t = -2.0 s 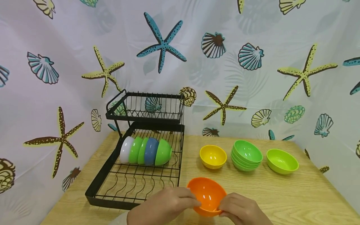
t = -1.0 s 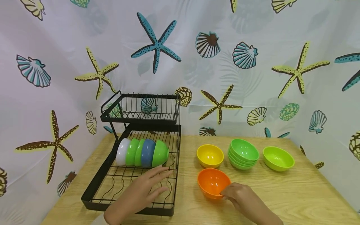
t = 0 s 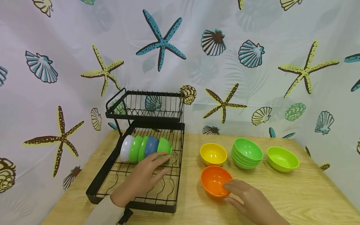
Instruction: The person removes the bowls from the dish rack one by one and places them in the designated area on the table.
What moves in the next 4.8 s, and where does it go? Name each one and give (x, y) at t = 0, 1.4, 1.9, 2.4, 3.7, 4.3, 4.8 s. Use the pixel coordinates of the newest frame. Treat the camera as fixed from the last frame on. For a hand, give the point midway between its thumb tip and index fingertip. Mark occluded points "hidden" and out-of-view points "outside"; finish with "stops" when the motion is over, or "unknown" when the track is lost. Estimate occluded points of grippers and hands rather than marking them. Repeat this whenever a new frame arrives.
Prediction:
green bowl: (165, 148) (164, 151) (165, 151) (165, 150) (169, 158) (181, 180) (202, 204)
left hand: (172, 161) (163, 146) (164, 148) (162, 148) (165, 153) (175, 175) (192, 200)
right hand: (222, 189) (234, 189) (237, 186) (235, 186) (234, 186) (227, 188) (222, 198)

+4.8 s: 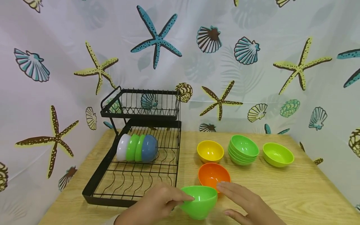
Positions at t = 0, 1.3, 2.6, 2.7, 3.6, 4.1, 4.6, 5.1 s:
green bowl: (199, 201) (218, 177) (246, 143) stops
left hand: (189, 198) (190, 184) (174, 178) (173, 179) (173, 179) (170, 167) (159, 142) (152, 138)
right hand: (219, 195) (233, 188) (249, 149) (247, 150) (246, 153) (245, 154) (241, 164) (235, 172)

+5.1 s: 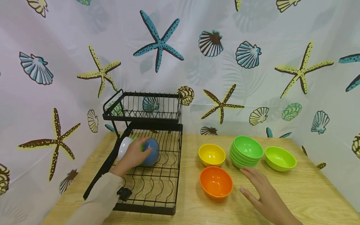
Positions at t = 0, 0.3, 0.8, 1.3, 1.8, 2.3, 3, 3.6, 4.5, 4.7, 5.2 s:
blue bowl: (151, 152) (151, 152) (153, 152) (153, 151) (160, 151) (164, 156) (175, 169) (195, 191) (200, 200) stops
left hand: (154, 140) (152, 142) (152, 147) (152, 146) (156, 146) (161, 151) (170, 168) (184, 192) (191, 206) stops
right hand: (238, 175) (236, 177) (235, 178) (235, 179) (236, 180) (233, 179) (228, 178) (220, 188) (215, 206) stops

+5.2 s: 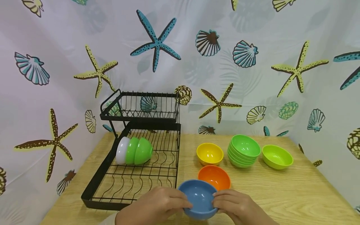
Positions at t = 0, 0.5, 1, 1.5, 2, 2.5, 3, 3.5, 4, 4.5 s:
blue bowl: (199, 199) (203, 190) (224, 177) (249, 177) (251, 182) (249, 185) (249, 184) (245, 183) stops
left hand: (189, 206) (184, 189) (171, 180) (168, 178) (166, 180) (165, 182) (165, 178) (158, 154) (148, 141) (143, 143)
right hand: (212, 204) (218, 199) (240, 191) (256, 191) (255, 194) (254, 199) (252, 196) (240, 186) (236, 190) (234, 192)

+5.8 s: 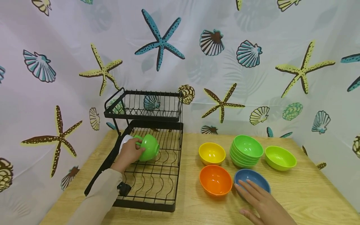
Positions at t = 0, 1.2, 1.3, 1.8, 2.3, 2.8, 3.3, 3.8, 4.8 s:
green bowl: (149, 148) (159, 151) (161, 153) (181, 171) (199, 184) (206, 195) (208, 194) (210, 188) (253, 140)
left hand: (147, 144) (155, 147) (157, 149) (172, 167) (186, 186) (194, 198) (195, 202) (195, 189) (172, 177)
right hand: (234, 193) (237, 184) (236, 183) (233, 178) (223, 191) (219, 203) (221, 206) (222, 202) (253, 152)

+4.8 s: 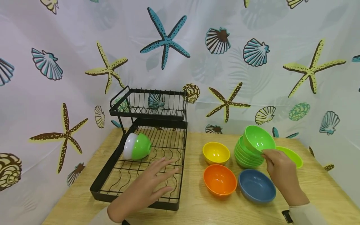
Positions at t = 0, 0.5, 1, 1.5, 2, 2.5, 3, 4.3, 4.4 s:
left hand: (177, 176) (176, 176) (176, 177) (176, 177) (174, 174) (165, 154) (151, 140) (143, 143) (143, 143)
right hand: (259, 152) (258, 153) (254, 154) (254, 154) (247, 160) (240, 173) (240, 182) (238, 186) (237, 185)

